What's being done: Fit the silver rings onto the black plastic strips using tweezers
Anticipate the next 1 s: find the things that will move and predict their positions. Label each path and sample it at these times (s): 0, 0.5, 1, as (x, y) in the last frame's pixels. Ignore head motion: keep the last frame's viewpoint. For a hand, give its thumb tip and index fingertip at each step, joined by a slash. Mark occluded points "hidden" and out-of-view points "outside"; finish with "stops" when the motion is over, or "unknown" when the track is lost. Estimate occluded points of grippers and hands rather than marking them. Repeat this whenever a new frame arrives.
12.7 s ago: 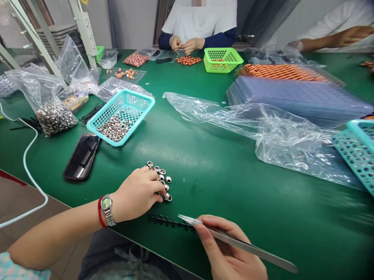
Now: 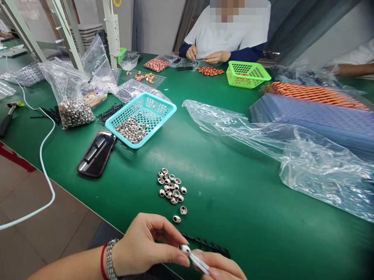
silver ring: (185, 250) (186, 248) (162, 180)
left hand: outside/(183, 248) outside/(186, 247) (167, 181)/(173, 177)

